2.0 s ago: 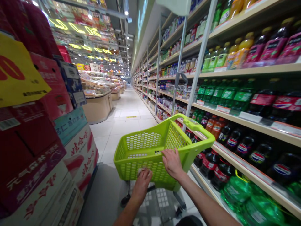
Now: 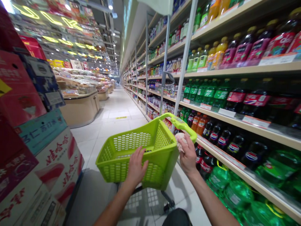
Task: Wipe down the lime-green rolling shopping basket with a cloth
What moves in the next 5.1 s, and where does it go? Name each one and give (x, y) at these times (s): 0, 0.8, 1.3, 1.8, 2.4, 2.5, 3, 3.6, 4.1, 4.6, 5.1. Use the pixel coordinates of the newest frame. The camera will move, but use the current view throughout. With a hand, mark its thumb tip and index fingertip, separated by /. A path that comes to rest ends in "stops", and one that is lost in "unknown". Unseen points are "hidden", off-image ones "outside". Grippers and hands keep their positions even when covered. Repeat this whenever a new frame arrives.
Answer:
white wiping cloth: (180, 141) (160, 173) (168, 170) (174, 164) (168, 150) (162, 153) (163, 149) (168, 143) (150, 153) (125, 163) (111, 165)
lime-green rolling shopping basket: (141, 154) (142, 154) (140, 154) (141, 154) (140, 154) (142, 153) (143, 154) (146, 157) (146, 157) (149, 157) (149, 156)
left hand: (147, 163)/(146, 152) (137, 170)/(140, 154) (137, 170)/(140, 154) (138, 170)/(140, 155) (140, 171)/(142, 155) (140, 172)/(142, 155) (140, 174)/(142, 156) (139, 177)/(141, 157) (150, 159)/(149, 149) (123, 166)/(129, 158) (109, 170)/(115, 161)
right hand: (179, 149)/(175, 141) (162, 173)/(155, 168) (173, 172)/(166, 166) (180, 166)/(173, 160) (172, 153)/(166, 148) (168, 155)/(161, 150) (166, 153)/(160, 150) (167, 149)/(162, 145) (153, 161)/(148, 146) (166, 154)/(161, 146) (163, 157)/(158, 151)

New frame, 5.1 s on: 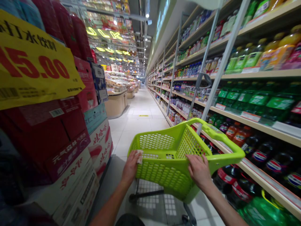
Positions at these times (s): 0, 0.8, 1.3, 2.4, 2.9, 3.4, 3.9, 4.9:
white wiping cloth: (139, 156) (154, 158) (151, 157) (147, 159) (131, 156) (134, 154) (138, 154) (141, 162)
lime-green rolling shopping basket: (175, 158) (175, 159) (175, 158) (177, 159) (177, 160) (177, 159) (178, 160) (179, 169)
left hand: (138, 160)/(143, 154) (146, 161)/(152, 155) (142, 161)/(149, 154) (145, 162)/(148, 157) (130, 162)/(134, 150) (135, 160)/(139, 149) (132, 161)/(138, 150) (142, 169)/(145, 156)
right hand: (191, 163)/(186, 155) (189, 164)/(184, 157) (188, 164)/(183, 158) (188, 164)/(184, 158) (186, 164)/(183, 158) (186, 164)/(181, 158) (186, 165)/(181, 159) (185, 174)/(181, 166)

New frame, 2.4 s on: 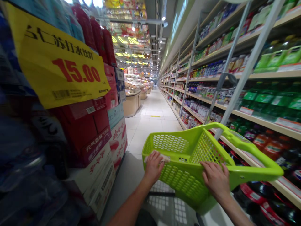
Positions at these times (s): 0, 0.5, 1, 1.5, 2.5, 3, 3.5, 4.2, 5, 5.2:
white wiping cloth: (161, 159) (146, 154) (149, 152) (153, 153) (156, 160) (189, 186) (242, 176) (206, 176) (190, 170) (216, 164)
lime-green rolling shopping basket: (193, 163) (193, 164) (193, 163) (194, 164) (196, 173) (189, 189) (188, 177) (179, 175) (180, 167) (179, 168)
left hand: (159, 161)/(162, 157) (146, 160)/(149, 149) (149, 158)/(154, 148) (147, 158)/(153, 149) (157, 167)/(160, 155) (187, 179)/(191, 173) (165, 194)/(162, 169) (165, 192)/(164, 168) (159, 183)/(159, 164) (153, 179)/(152, 162)
right hand: (205, 169)/(201, 163) (203, 170)/(199, 163) (203, 169)/(198, 162) (203, 171)/(198, 163) (202, 180)/(198, 171) (188, 187)/(185, 170) (239, 182)/(227, 172) (217, 177)/(208, 171) (203, 173)/(194, 165) (210, 168)/(203, 159)

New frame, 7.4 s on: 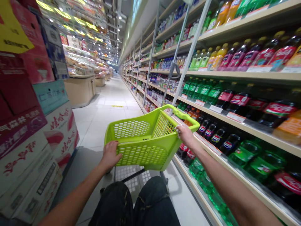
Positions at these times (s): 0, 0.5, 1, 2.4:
white wiping cloth: (178, 131) (193, 127) (193, 131) (172, 137)
lime-green rolling shopping basket: (147, 138) (150, 138) (158, 135) (159, 136)
left hand: (118, 153)/(119, 145) (127, 147)/(129, 142) (134, 135)/(136, 132) (136, 140)/(142, 136)
right hand: (179, 131)/(175, 129) (195, 130)/(191, 126) (195, 131)/(191, 127) (171, 139)/(168, 137)

